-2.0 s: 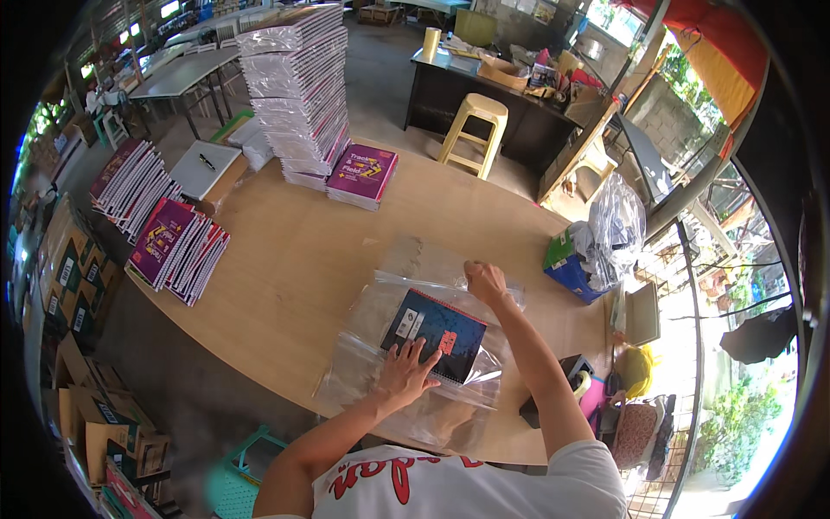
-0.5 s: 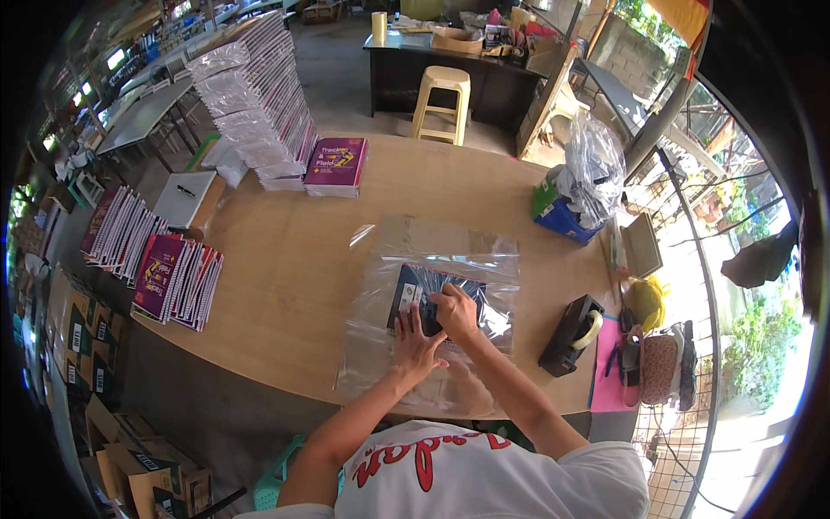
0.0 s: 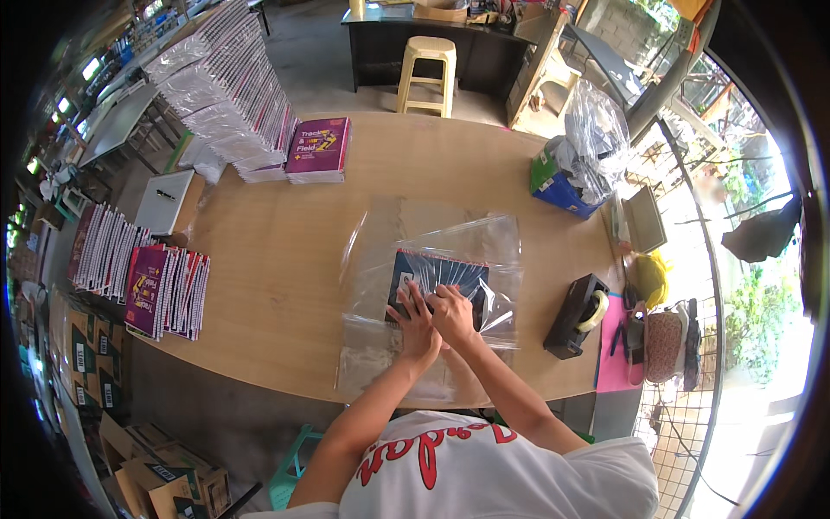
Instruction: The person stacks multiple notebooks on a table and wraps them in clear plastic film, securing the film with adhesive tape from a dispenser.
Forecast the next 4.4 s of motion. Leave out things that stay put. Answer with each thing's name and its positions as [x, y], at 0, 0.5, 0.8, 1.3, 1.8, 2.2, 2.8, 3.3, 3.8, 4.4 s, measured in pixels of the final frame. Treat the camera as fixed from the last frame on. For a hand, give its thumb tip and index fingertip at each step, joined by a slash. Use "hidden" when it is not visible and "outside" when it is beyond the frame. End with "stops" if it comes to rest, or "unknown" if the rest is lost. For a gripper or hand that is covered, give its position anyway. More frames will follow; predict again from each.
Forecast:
strip of clear tape: hidden hidden hidden hidden hidden [565, 352] [524, 368] [423, 310] hidden hidden
left hand: [443, 337]/[425, 295] [423, 342]/[428, 300] [379, 272]/[387, 258] [432, 329]/[437, 299] [432, 339]/[441, 309] [438, 350]/[440, 309] [437, 350]/[441, 311] [445, 351]/[446, 312] [376, 330]/[354, 302] [451, 342]/[391, 299]
right hand: [434, 307]/[430, 303] [433, 320]/[432, 298] [427, 330]/[426, 296] [452, 339]/[455, 305] [576, 339]/[571, 344] [561, 355]/[557, 356] [534, 365]/[530, 368] [422, 315]/[432, 304] [446, 301]/[467, 287] [474, 314]/[491, 266]

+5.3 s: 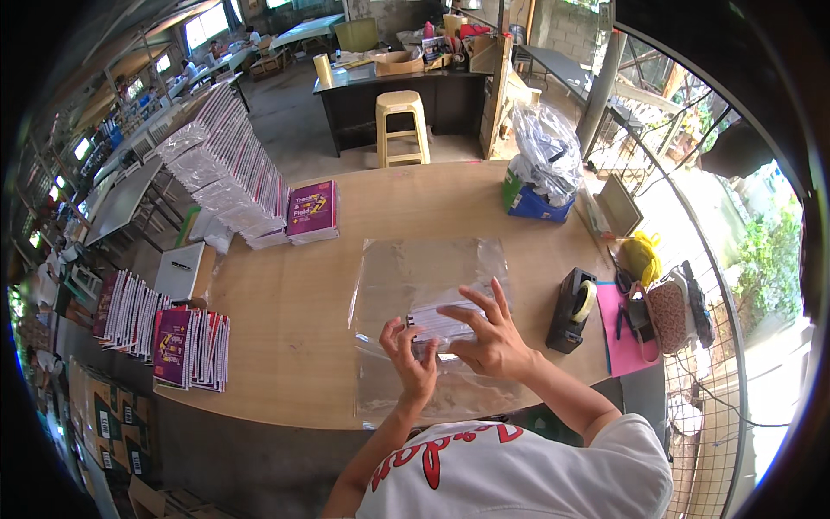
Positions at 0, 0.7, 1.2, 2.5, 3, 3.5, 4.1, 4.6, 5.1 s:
stack of spiral notebooks with dark blue cover: [441, 327] [456, 329] [451, 327] [462, 326] hidden hidden [448, 341] [456, 339] [456, 334]
clear plastic film sheet: [441, 324] [458, 327] [456, 327] [461, 329] hidden hidden [450, 340] [454, 338] [450, 333]
strip of clear tape: hidden hidden hidden hidden [558, 342] [556, 382] [446, 318] hidden hidden
left hand: [439, 340]/[416, 328] [433, 370]/[439, 324] [423, 377]/[458, 338] [429, 383]/[451, 338] unknown
right hand: [457, 356]/[459, 345] [506, 314]/[499, 310] [471, 321]/[470, 311] [577, 330]/[574, 339] [559, 343]/[554, 348] [552, 377]/[549, 386] [448, 333]/[456, 324] [481, 355]/[481, 332] [496, 346]/[488, 321]

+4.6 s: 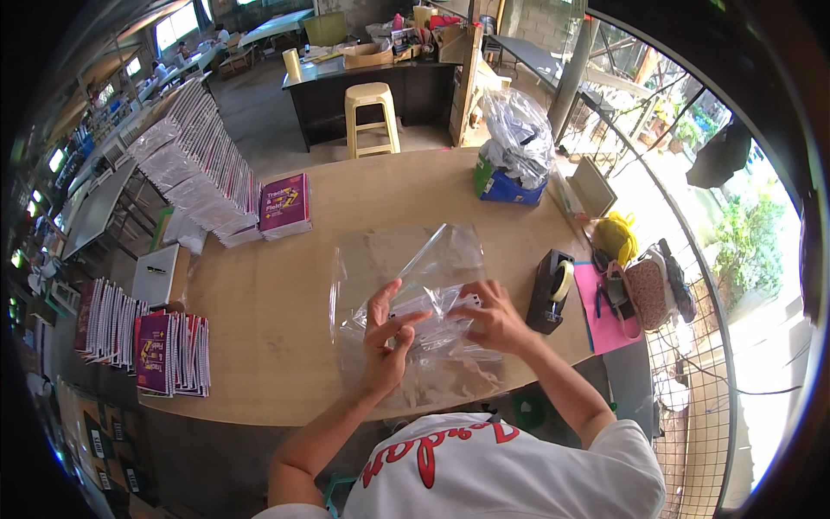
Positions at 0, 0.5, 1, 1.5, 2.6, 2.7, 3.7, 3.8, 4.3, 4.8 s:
stack of spiral notebooks with dark blue cover: [434, 320] [433, 317] [428, 319] [430, 315] [441, 322] [439, 323] [440, 313] [447, 313] [449, 309] [447, 297]
clear plastic film sheet: [432, 320] [428, 316] [425, 318] [428, 314] [437, 319] [435, 320] [440, 314] [446, 314] [446, 310] [441, 294]
strip of clear tape: hidden hidden hidden hidden hidden hidden hidden [535, 327] [459, 332] hidden
left hand: [420, 321]/[422, 306] [359, 226]/[357, 214] [426, 272]/[406, 232] [428, 324]/[413, 314] [414, 322]/[426, 289] [418, 320]/[431, 286] [429, 331]/[437, 292] [431, 332]/[438, 293] [446, 328]/[444, 283] [422, 333]/[387, 286]
right hand: [461, 336]/[459, 313] [474, 326]/[465, 301] [459, 337]/[451, 304] [455, 313]/[463, 303] [456, 344]/[441, 338] [456, 345]/[440, 337] [543, 325]/[541, 329] [532, 330]/[528, 332] [440, 335]/[450, 341] [460, 332]/[465, 298]

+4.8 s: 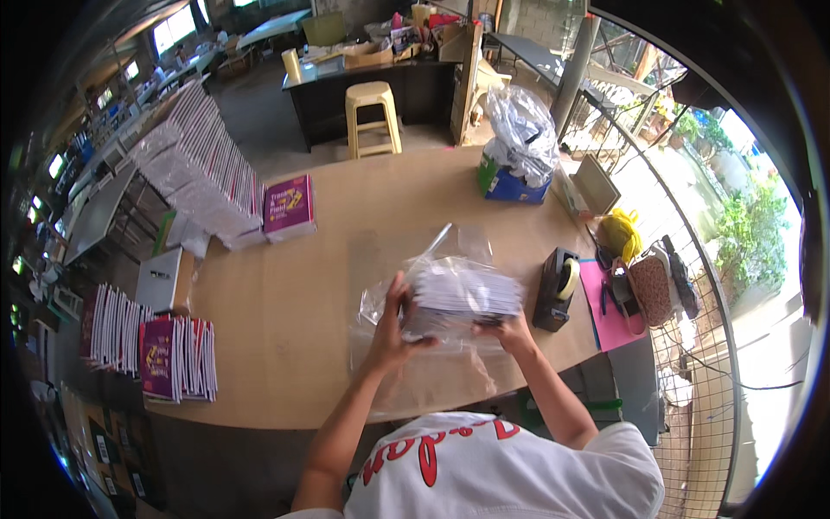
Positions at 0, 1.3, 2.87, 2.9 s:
stack of spiral notebooks with dark blue cover: [460, 298] [442, 313] stops
clear plastic film sheet: [454, 296] [431, 311] [447, 309] [448, 309]
left hand: [435, 335]/[400, 288] [384, 281]/[358, 257] [419, 380]/[459, 333] [430, 383]/[462, 335]
right hand: [473, 333]/[477, 300] [470, 331]/[463, 301] [452, 316]/[446, 302] [452, 314]/[448, 286]

